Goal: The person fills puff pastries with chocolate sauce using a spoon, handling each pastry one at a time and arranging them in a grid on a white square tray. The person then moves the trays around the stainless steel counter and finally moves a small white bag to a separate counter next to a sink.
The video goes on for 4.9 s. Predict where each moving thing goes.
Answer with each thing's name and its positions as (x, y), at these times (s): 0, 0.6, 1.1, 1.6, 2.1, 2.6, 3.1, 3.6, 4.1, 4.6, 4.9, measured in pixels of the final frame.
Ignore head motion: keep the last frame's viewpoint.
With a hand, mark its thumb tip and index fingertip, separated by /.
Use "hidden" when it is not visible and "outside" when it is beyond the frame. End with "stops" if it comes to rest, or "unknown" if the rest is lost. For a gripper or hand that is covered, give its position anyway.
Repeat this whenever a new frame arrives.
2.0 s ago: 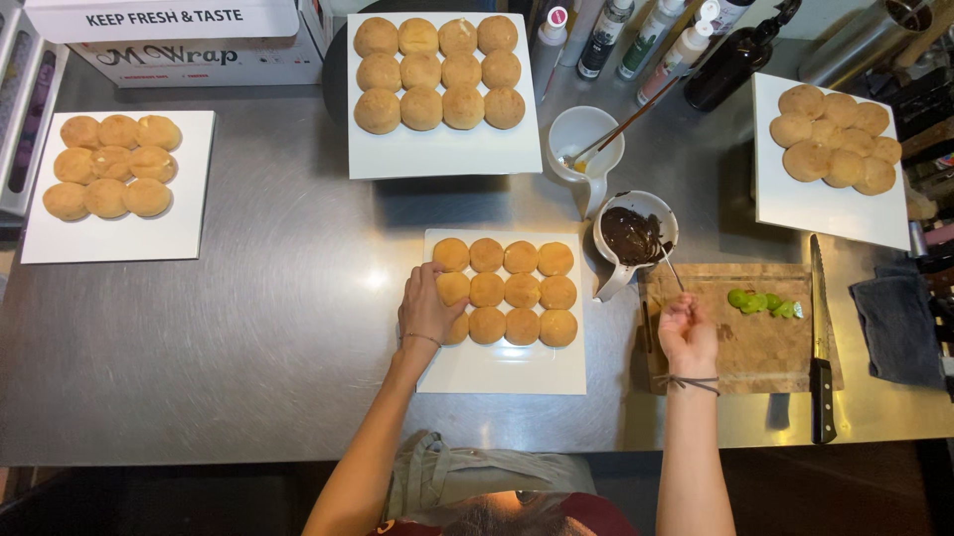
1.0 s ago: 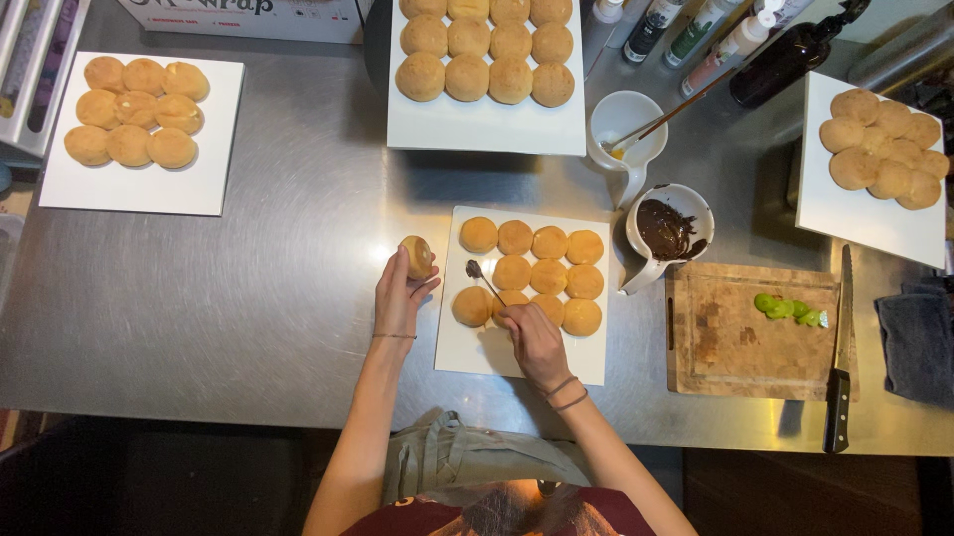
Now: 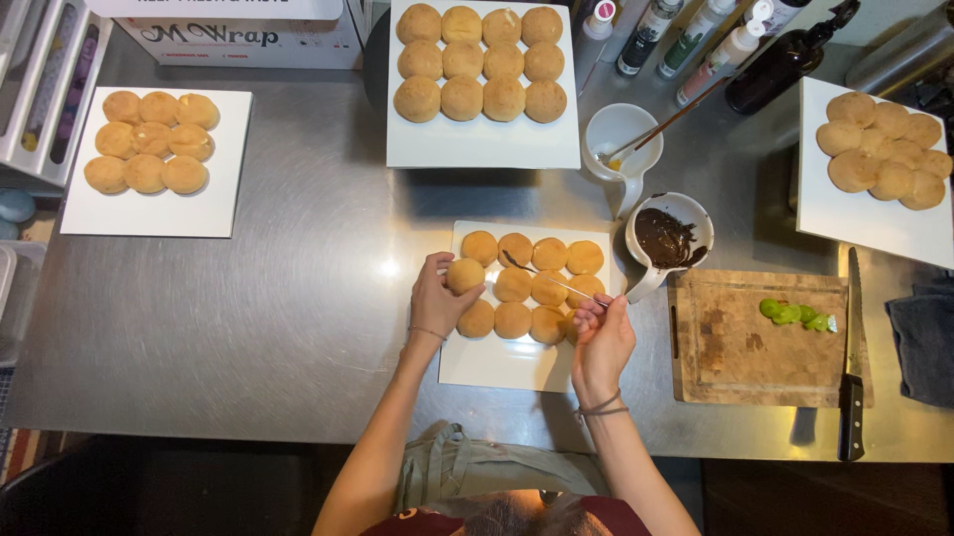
long metal spoon: (556, 281) (631, 282) (684, 261) (725, 278) (699, 283) (513, 333) (502, 346) (524, 338) (579, 314) (712, 288) (693, 277)
round golden puff pastry: (475, 319) (475, 319) (475, 319) (475, 319) (474, 320) (397, 310) (414, 319) (429, 322) (477, 321) (483, 320) (492, 323)
left hand: (480, 289)/(449, 260) (478, 283)/(453, 269) (487, 295)/(455, 262) (487, 290)/(449, 262) (488, 333)/(467, 298) (401, 315)/(401, 307) (426, 327)/(407, 309) (446, 337)/(418, 307) (482, 342)/(464, 303) (488, 341)/(465, 303) (495, 346)/(467, 303)
right hand: (625, 299)/(599, 297) (700, 314)/(671, 308) (688, 275)/(678, 278) (765, 294)/(739, 287) (721, 307)/(716, 302) (544, 348)/(538, 346) (512, 372)/(516, 365) (557, 355)/(551, 354) (640, 338)/(617, 336) (761, 321)/(730, 312) (714, 278)/(700, 279)

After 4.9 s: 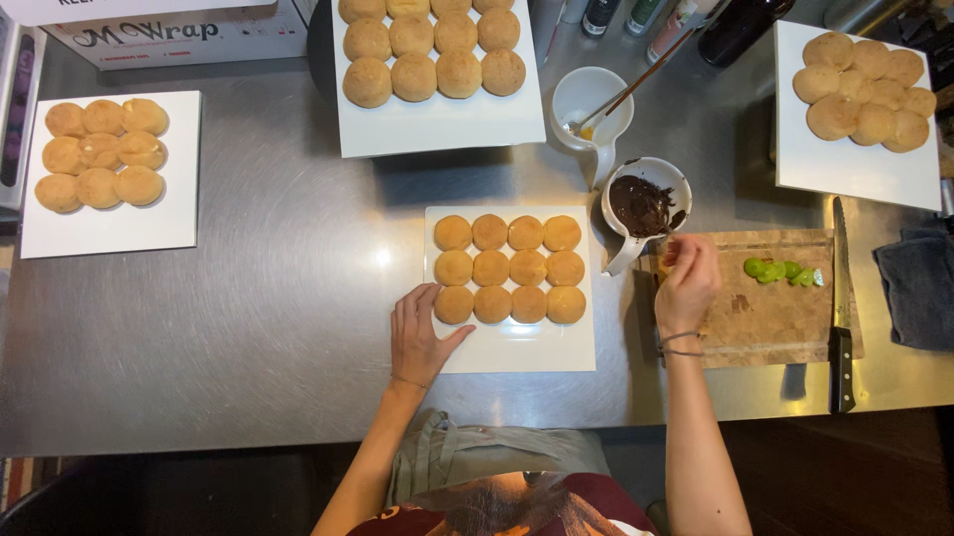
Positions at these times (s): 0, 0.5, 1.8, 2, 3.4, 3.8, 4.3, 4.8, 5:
long metal spoon: (669, 238) (702, 235) (519, 332) (523, 331) (701, 283) (661, 227) (702, 235) (690, 239) (620, 293)
round golden puff pastry: (490, 304) (495, 297) (433, 295) (442, 297) (493, 298) stops
round golden puff pastry: (528, 304) (528, 304) (528, 304) (528, 304) (528, 304) (528, 304) (534, 294) (463, 265) (414, 272)
left hand: (471, 326)/(437, 286) (509, 308)/(483, 283) (448, 309)/(425, 279) (460, 311)/(427, 275) (501, 319)/(503, 289) (538, 323)/(514, 277) (549, 304)/(524, 275) (468, 263)/(466, 251) (409, 266)/(414, 255)
right hand: (690, 238)/(677, 240) (748, 256)/(724, 252) (529, 359)/(534, 354) (535, 356)/(538, 352) (740, 294)/(705, 288) (664, 233)/(659, 234) (750, 251)/(723, 246) (725, 261)/(713, 259) (705, 312)/(675, 312)

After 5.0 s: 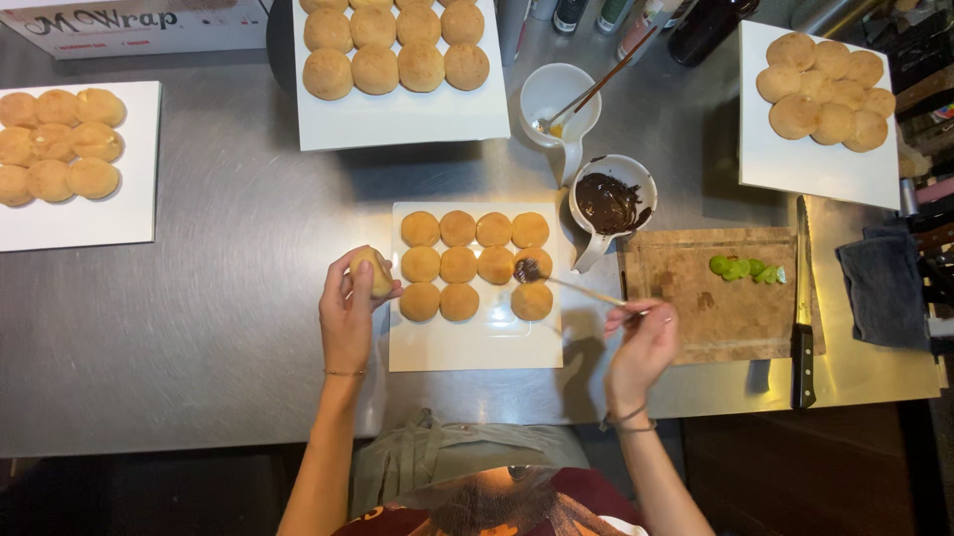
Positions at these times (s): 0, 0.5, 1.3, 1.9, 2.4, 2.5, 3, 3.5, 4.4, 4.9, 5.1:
long metal spoon: (581, 290) (514, 330) (549, 313) (579, 302) (674, 247) (666, 227) (641, 223) (667, 235) (553, 331) (581, 321) (594, 314)
round golden puff pastry: (370, 270) (377, 276) (384, 280) (487, 301) stops
round golden puff pastry: (532, 301) (532, 301) (532, 301) (532, 301) (532, 301) (532, 301) (536, 298) (502, 267) (454, 264) (464, 265) (462, 268)
left hand: (363, 264)/(371, 253) (397, 287)/(372, 258) (405, 293)/(386, 258) (495, 317)/(482, 278) (495, 315)/(500, 279) (501, 318)/(501, 281) (540, 316)/(524, 289) (514, 275)/(505, 258) (471, 280)/(453, 249) (483, 285)/(454, 250) (482, 288)/(450, 251)
right hand: (662, 309)/(634, 310) (525, 356)/(530, 350) (605, 328)/(585, 329) (634, 323)/(612, 324) (725, 277)/(698, 270) (697, 246)/(679, 240) (671, 233)/(656, 234) (705, 269)/(691, 263) (569, 357)/(571, 353) (626, 345)/(611, 343) (662, 333)/(636, 332)

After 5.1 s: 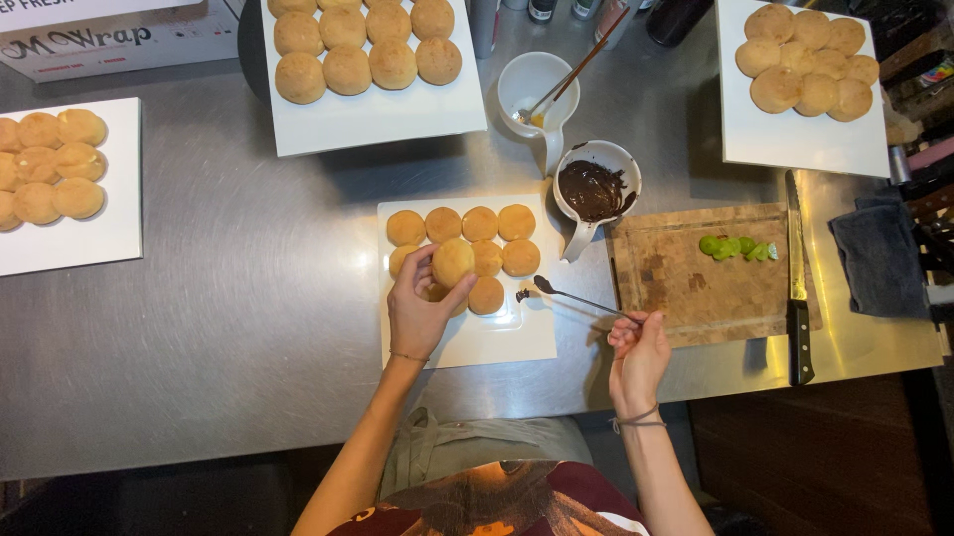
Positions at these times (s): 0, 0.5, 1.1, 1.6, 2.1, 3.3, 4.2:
long metal spoon: (590, 302) (558, 261) (563, 255) (623, 209) (650, 215) (543, 278) (643, 207)
round golden puff pastry: (453, 262) (526, 298) (523, 290) stops
round golden puff pastry: (520, 258) (520, 258) (520, 258) (529, 249) (519, 232) (445, 221) (517, 247)
left hand: (474, 281)/(441, 245) (536, 318)/(519, 279) (529, 313)/(514, 268) (544, 264)/(517, 237) (541, 238)/(505, 216) (456, 228)/(447, 208) (535, 261)/(504, 225)
right hand: (659, 318)/(633, 318) (603, 277)/(588, 283) (615, 268)/(596, 275) (628, 221)/(626, 221) (704, 228)/(676, 226) (549, 297)/(555, 295) (688, 209)/(666, 207)

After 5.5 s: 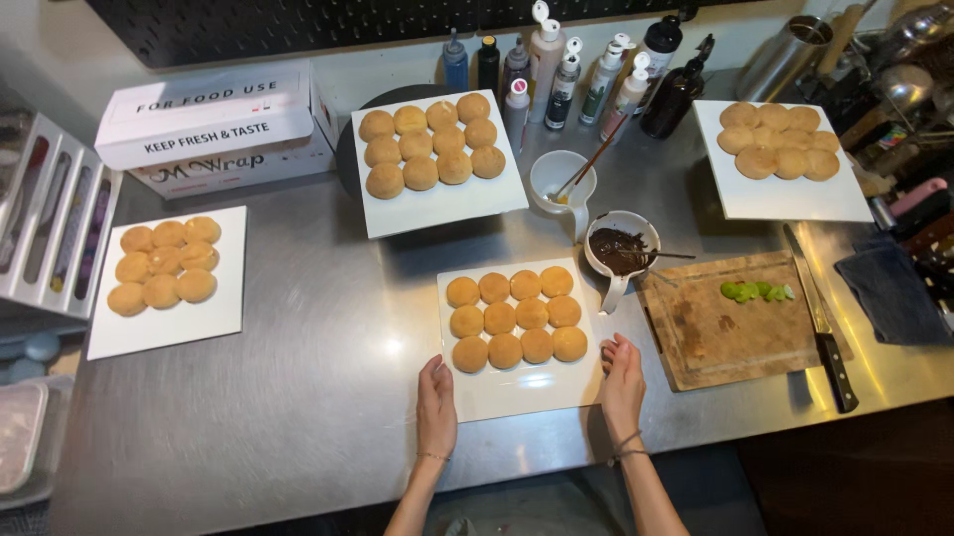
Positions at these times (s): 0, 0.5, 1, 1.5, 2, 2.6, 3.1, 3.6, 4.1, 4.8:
long metal spoon: (662, 253) (662, 253) (662, 253) (662, 253) (662, 253) (662, 253) (662, 253) (662, 253) (636, 259) (669, 281)
white square tray of twelve pastries: (519, 338) (509, 352) (514, 345) (402, 403) (289, 384) (151, 360) (239, 308) (231, 288) stops
white square tray of nine pastries: (170, 280) (170, 280) (170, 280) (170, 280) (185, 274) (358, 363) (491, 369) (512, 332) stops
round golden puff pastry: (137, 240) (137, 240) (137, 240) (137, 240) (137, 240) (137, 240) (137, 240) (137, 240) (137, 240) (456, 302)
left hand: (445, 374)/(441, 360) (443, 387)/(433, 363) (413, 378)/(421, 379) (294, 487)/(309, 472) unknown
right hand: (622, 344)/(616, 332) (570, 369)/(586, 350) (592, 378)/(576, 376) (491, 404)/(476, 397) (177, 356)/(186, 306) (374, 417)/(383, 369) (513, 426)/(542, 396) (672, 290)/(678, 288) (648, 260)/(644, 258) (713, 288)/(696, 286)

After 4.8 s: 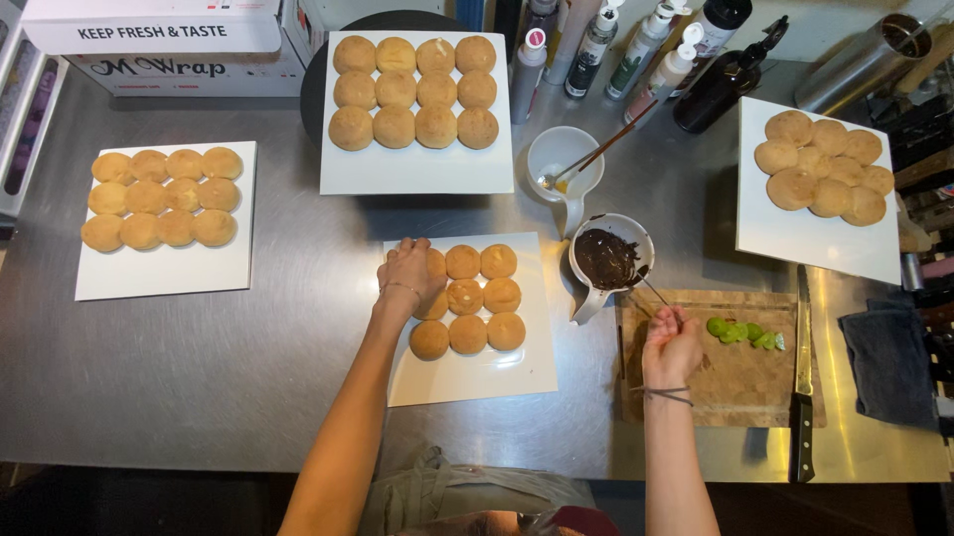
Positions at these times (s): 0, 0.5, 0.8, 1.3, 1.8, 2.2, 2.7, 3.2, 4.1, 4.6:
long metal spoon: (656, 293) (656, 290) (469, 269) (441, 281) (449, 274) (495, 274) (663, 290) (627, 290) (643, 300) (444, 325)
round golden puff pastry: (429, 264) (418, 252) (342, 269) (355, 263) (368, 254) (391, 248) (428, 264) stops
round golden puff pastry: (432, 304) (432, 304) (432, 304) (432, 304) (432, 304) (432, 304) (432, 304) (432, 304) (405, 291) (357, 303)
left hand: (445, 280)/(427, 244) (424, 255)/(408, 239) (297, 264)/(342, 257) (311, 255)/(347, 250) (343, 250)/(363, 246) (396, 251)/(376, 240) (435, 259)/(418, 249) (418, 273)/(398, 262) (405, 292)/(401, 281) (320, 302)/(362, 292)
right hand: (698, 316)/(680, 309) (676, 308)/(665, 303) (499, 278)/(488, 279) (443, 300)/(441, 293) (460, 291)/(458, 287) (549, 283)/(527, 283) (705, 314)/(679, 306) (633, 299)/(626, 299) (676, 319)/(654, 317) (446, 354)/(447, 343)

